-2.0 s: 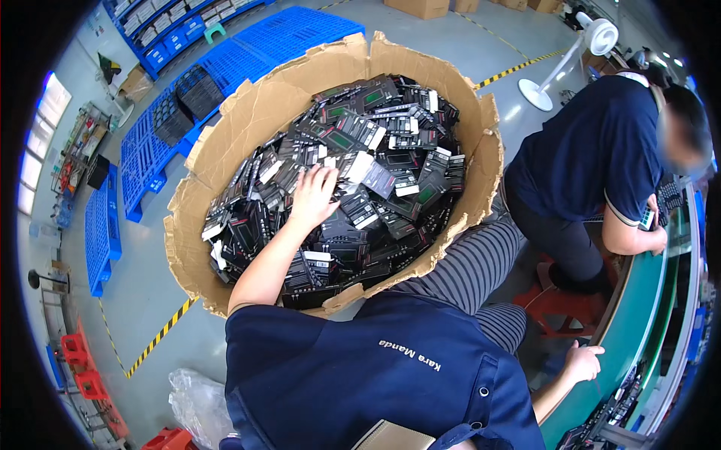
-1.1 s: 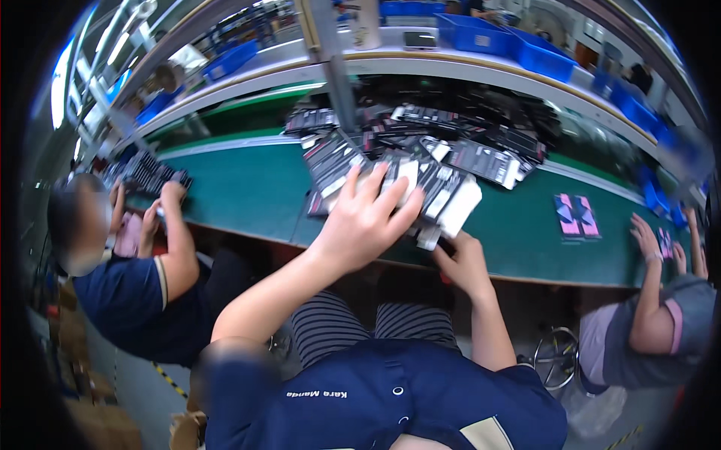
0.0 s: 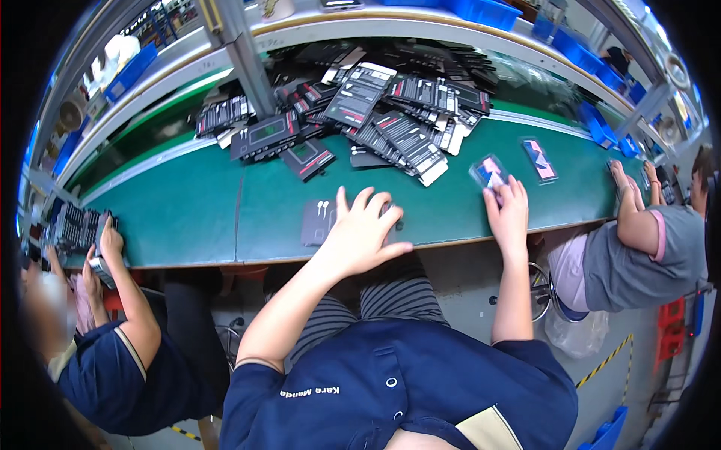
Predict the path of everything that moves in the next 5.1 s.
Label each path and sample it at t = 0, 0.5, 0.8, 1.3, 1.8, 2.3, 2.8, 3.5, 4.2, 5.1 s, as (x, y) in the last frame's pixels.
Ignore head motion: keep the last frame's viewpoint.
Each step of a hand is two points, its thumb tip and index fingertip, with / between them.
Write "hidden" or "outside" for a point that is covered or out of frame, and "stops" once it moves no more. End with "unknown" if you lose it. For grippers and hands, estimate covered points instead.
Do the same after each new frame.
black battery box: (344, 223) (337, 214) (354, 193) (346, 218) (341, 224) (340, 191) (337, 222) (300, 221) (232, 216) (232, 216)
black battery box: (408, 144) (408, 144) (408, 144) (408, 144) (408, 144) (408, 144) (408, 144) (408, 144) (365, 209) (364, 237)
pink and blue battery in clear tray: (492, 178) (461, 200) (462, 199) (414, 222) (392, 232) hidden hidden hidden hidden hidden
pink and blue battery in clear tray: (539, 160) (539, 160) (539, 160) (539, 160) (539, 160) (539, 160) (539, 160) (539, 160) (497, 152) hidden
left hand: (405, 250)/(396, 212) (384, 241)/(397, 200) (376, 219)/(381, 200) (351, 244)/(334, 211) (353, 251)/(341, 201) (378, 209)/(312, 157) (310, 193)/(294, 187) (296, 220)/(281, 182) (368, 238)/(364, 199) (370, 256)/(370, 205)
right hand: (486, 193)/(498, 186) (455, 214)/(476, 208) (455, 208)/(478, 196) (413, 237)/(429, 193) (412, 242)/(396, 211) (366, 182)/(346, 170) (344, 195)/(342, 183) (307, 282)/(319, 271) (469, 159)/(477, 142) (387, 254)/(363, 235)

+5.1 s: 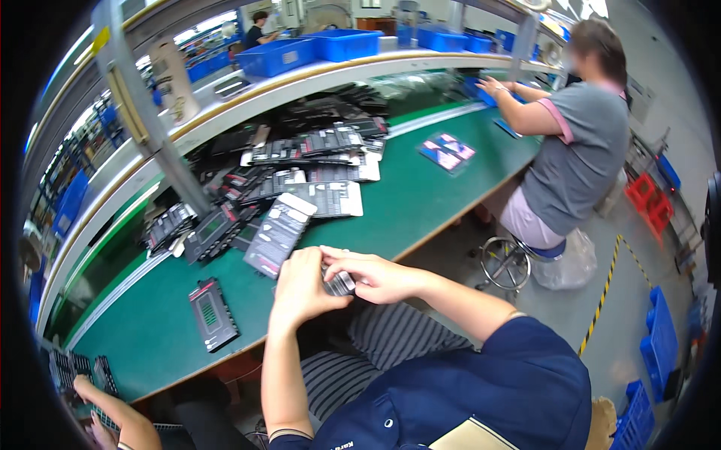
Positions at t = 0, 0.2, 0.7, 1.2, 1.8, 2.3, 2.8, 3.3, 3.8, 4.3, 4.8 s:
black battery box: (332, 281) (304, 247) (293, 251) (303, 254) (307, 255) (264, 286) (204, 298) (203, 307) stops
black battery box: (279, 234) (279, 234) (279, 234) (279, 234) (279, 234) (279, 247) (278, 260) (365, 269) (360, 265) (319, 251) (319, 255)
pink and blue battery in clear tray: (440, 156) (440, 156) (440, 156) (440, 156) (440, 156) (440, 156) (440, 156) (436, 156) (400, 248) hidden hidden
left hand: (345, 297)/(325, 254) (341, 262)/(281, 226) (318, 250)/(275, 237) (260, 238)/(254, 245) (278, 240)/(272, 247) (271, 267)/(257, 244) (222, 304)/(188, 292) (383, 292)/(357, 248) (372, 287)/(354, 246) (336, 241)/(291, 240) (305, 239)/(292, 247)
right hand: (359, 288)/(330, 280) (343, 233)/(326, 214) (319, 233)/(298, 221) (295, 231)/(286, 223) (300, 216)/(302, 214) (300, 302)/(317, 295) (286, 289)/(272, 248) (433, 169)/(439, 158) (411, 267)/(389, 242) (344, 220)/(320, 213) (338, 234)/(327, 227)

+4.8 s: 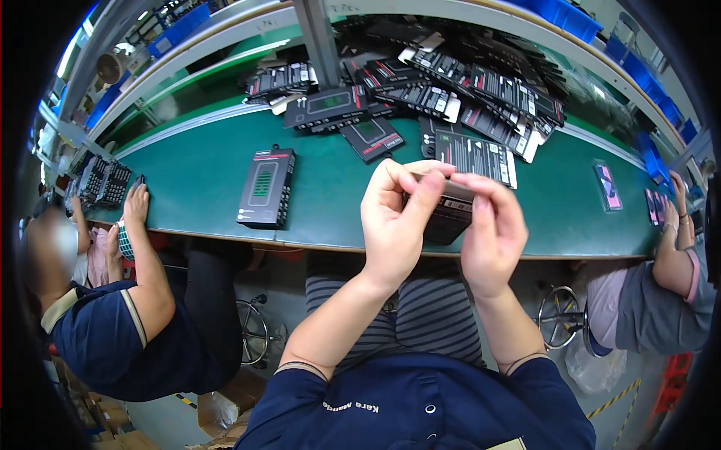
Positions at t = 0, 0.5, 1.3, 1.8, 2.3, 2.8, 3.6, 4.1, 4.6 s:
black battery box: (442, 209) (447, 207) (298, 198) (270, 168) hidden hidden hidden hidden hidden
black battery box: (475, 157) (475, 157) (451, 192) (447, 193) (463, 190) (488, 167) (482, 192) (288, 190) (207, 178)
pink and blue battery in clear tray: (607, 184) (607, 184) (607, 184) (584, 188) (536, 207) hidden hidden hidden hidden
left hand: (435, 180)/(414, 178) (430, 196)/(416, 189) (274, 186)/(273, 170) (269, 171)/(262, 163) (477, 223)/(482, 176) (492, 220)/(462, 145) (461, 193)/(439, 192) (289, 203)/(262, 184) (326, 209)/(307, 162)
right hand: (474, 198)/(467, 182) (437, 218)/(474, 199) (484, 231)/(491, 191) (578, 197)/(588, 183) (533, 226)/(546, 208) (525, 191)/(516, 156) (457, 208)/(503, 182) (405, 258)/(416, 254) (396, 269)/(406, 262)

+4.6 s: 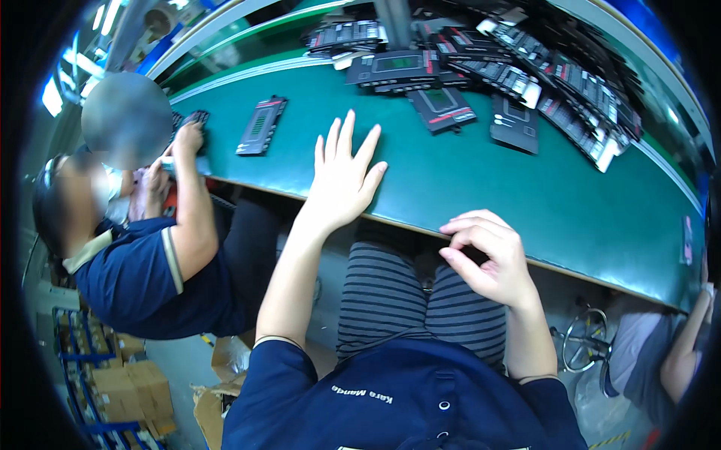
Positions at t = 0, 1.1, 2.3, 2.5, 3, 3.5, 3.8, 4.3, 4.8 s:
black battery box: hidden (417, 162) (503, 188) (503, 195) (508, 198) (310, 154) (321, 148) stops
black battery box: (392, 65) (392, 65) (392, 65) (392, 65) (392, 65) (402, 93) (457, 134) (519, 205) (490, 247)
black battery box: hidden hidden hidden hidden (426, 123) (467, 109) (483, 104) (456, 148) (456, 148)
pink and blue battery in clear tray: hidden hidden (663, 235) (663, 235) (663, 235) (663, 235) (663, 235) (669, 207) (616, 220)
left hand: (385, 175)/(370, 123) (377, 176)/(335, 142) (539, 199)/(482, 137) (506, 156)/(474, 135) (493, 172)/(476, 150) (304, 147)/(288, 126) (398, 173)/(392, 121) (498, 249)/(533, 231) (476, 245)/(490, 211)
right hand: (446, 254)/(458, 249) (678, 227)/(684, 238) (542, 177)/(518, 146) (538, 173)/(527, 154) (493, 202)/(535, 189) (370, 141)/(380, 96) (447, 188)/(441, 149) (661, 208)/(673, 199) (609, 227)/(620, 220)

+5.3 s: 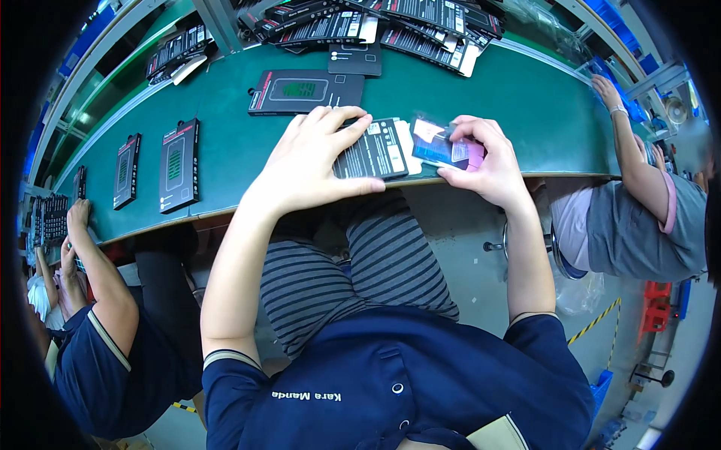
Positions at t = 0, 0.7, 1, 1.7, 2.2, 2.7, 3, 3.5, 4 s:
black battery box: (363, 152) (324, 138) (313, 139) (172, 158) (176, 152) hidden hidden hidden hidden
black battery box: (306, 92) (306, 92) (306, 92) (306, 92) (361, 178) (325, 139) (324, 139) (340, 151) (352, 163)
pink and blue battery in clear tray: hidden hidden hidden hidden hidden hidden (542, 89) (470, 124) (383, 160)
left hand: (364, 174)/(366, 117) (350, 123)/(295, 92) (304, 108)/(276, 90) (167, 165)/(147, 149) (335, 205)/(356, 156) (349, 164)/(330, 103) (350, 165)/(329, 105) (350, 183)/(348, 119) (376, 189)/(365, 121)
right hand: (451, 171)/(461, 141) (371, 103)/(347, 84) (359, 102)/(367, 76) (304, 171)/(309, 133) (434, 133)/(433, 116) (510, 103)/(514, 91) (509, 103)/(516, 88) (467, 142)/(485, 135) (416, 185)/(392, 141)

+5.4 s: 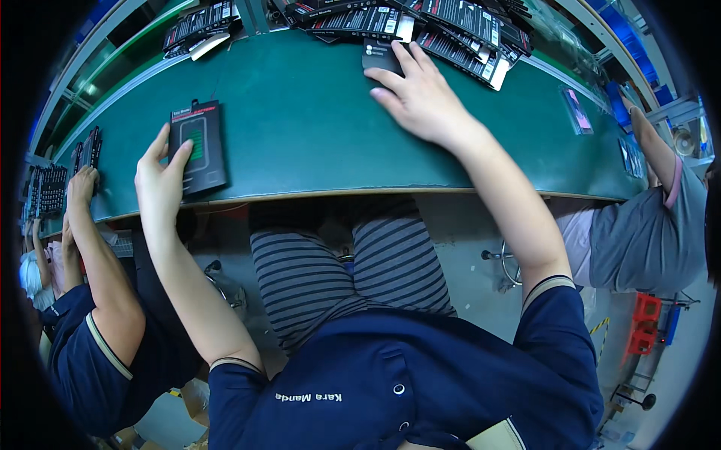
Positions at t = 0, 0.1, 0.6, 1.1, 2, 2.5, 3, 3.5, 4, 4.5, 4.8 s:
black battery box: (384, 58) (388, 55) (427, 132) (424, 211) (379, 158) (395, 167) (369, 140) (364, 148) (359, 136) (355, 129) (364, 144)
pink and blue battery in clear tray: (576, 111) (576, 111) (576, 111) (534, 137) (439, 158) hidden hidden hidden hidden hidden hidden
left hand: (189, 144)/(170, 125) (196, 142)/(173, 125) (401, 197)/(426, 142) (421, 203)/(430, 175) (392, 186)/(394, 122) (406, 200)/(409, 121) (359, 110)/(328, 91) (351, 130)/(315, 133) (359, 129)/(307, 119) (353, 119)/(308, 111) (279, 126)/(284, 108)
right hand: (371, 102)/(371, 73) (384, 94)/(392, 66) (529, 116)/(537, 110) (534, 143)/(539, 144) (465, 202)/(447, 161) (452, 186)/(436, 139) (398, 130)/(395, 107) (362, 157)/(394, 113) (351, 141)/(381, 89) (347, 132)/(376, 81) (362, 155)/(389, 137)

